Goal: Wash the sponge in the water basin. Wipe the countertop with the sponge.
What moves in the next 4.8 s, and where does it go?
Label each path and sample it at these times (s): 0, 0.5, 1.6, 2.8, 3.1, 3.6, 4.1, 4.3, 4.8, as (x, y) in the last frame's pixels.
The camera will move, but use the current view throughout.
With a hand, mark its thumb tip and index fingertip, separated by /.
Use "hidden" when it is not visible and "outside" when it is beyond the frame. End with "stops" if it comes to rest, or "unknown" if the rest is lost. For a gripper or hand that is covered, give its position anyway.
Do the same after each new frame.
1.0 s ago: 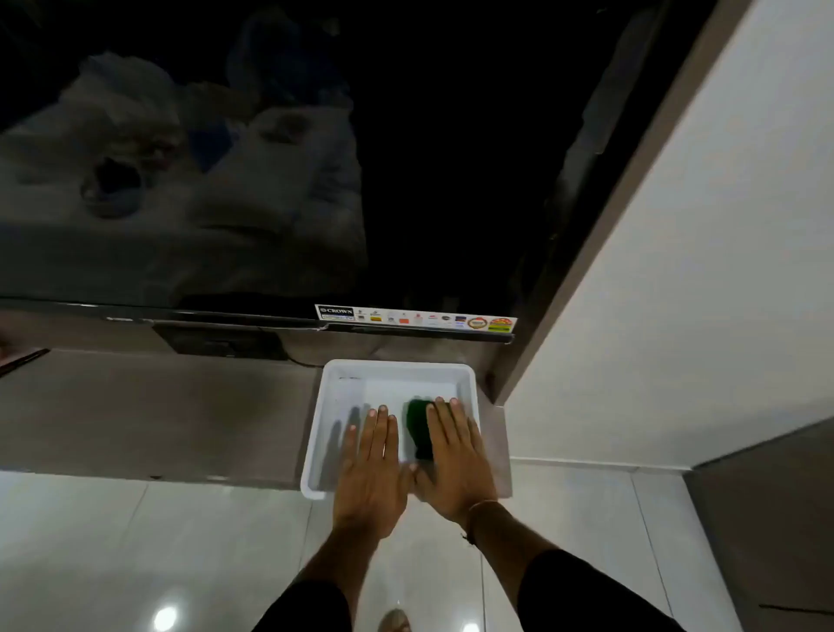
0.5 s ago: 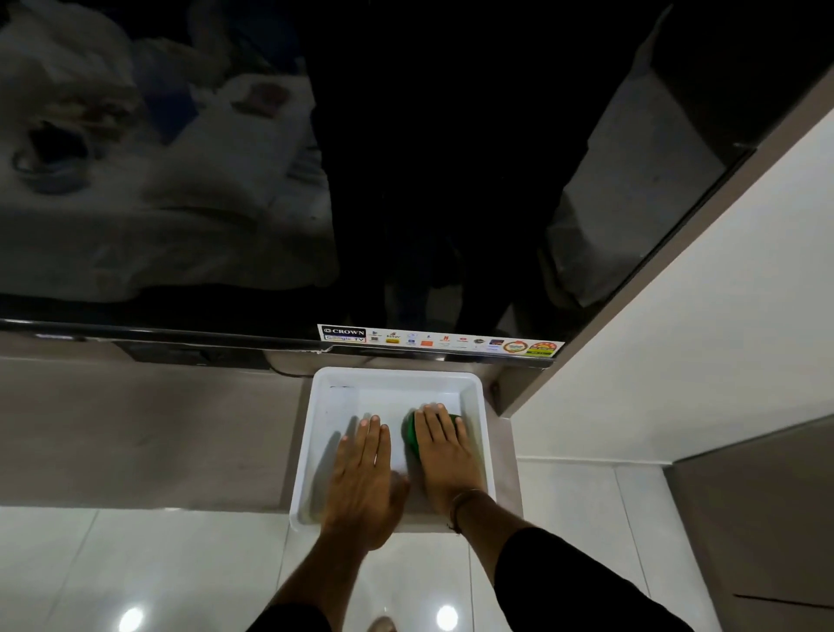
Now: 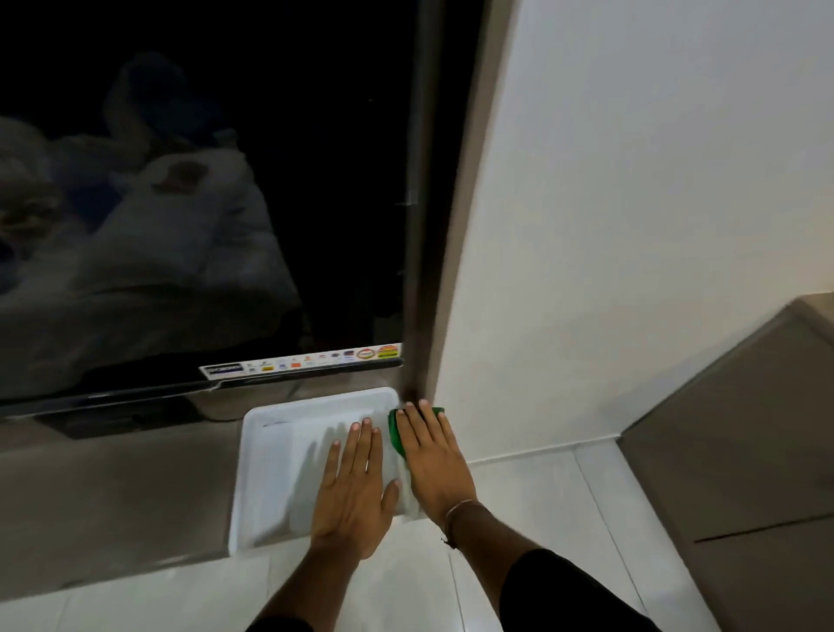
green sponge: (404, 429) (782, 509) outside outside outside outside outside outside outside
left hand: (398, 473)/(374, 441) (829, 559)/(756, 466) outside outside outside outside outside stops
right hand: (403, 454)/(403, 407) (822, 556)/(824, 487) outside outside outside outside outside outside outside

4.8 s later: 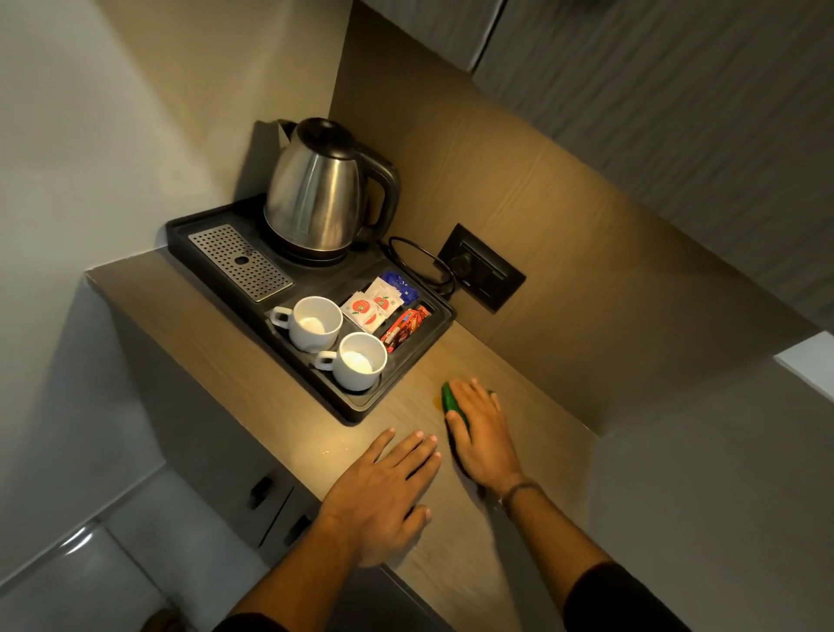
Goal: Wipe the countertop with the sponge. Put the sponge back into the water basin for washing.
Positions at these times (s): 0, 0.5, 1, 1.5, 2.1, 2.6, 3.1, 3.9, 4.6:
green sponge: (455, 403) (442, 415) (469, 462) (488, 503) (520, 504) (469, 536) outside hidden hidden
left hand: (434, 506)/(441, 449) (433, 503)/(440, 447) (433, 504)/(440, 449) (431, 507)/(438, 450) (427, 508)/(431, 454) (345, 586)/(347, 505) outside unknown
right hand: (452, 412)/(453, 383) (452, 433)/(444, 401) (473, 480)/(465, 443) (494, 512)/(497, 473) (496, 517)/(517, 482) (464, 561)/(480, 503) outside unknown

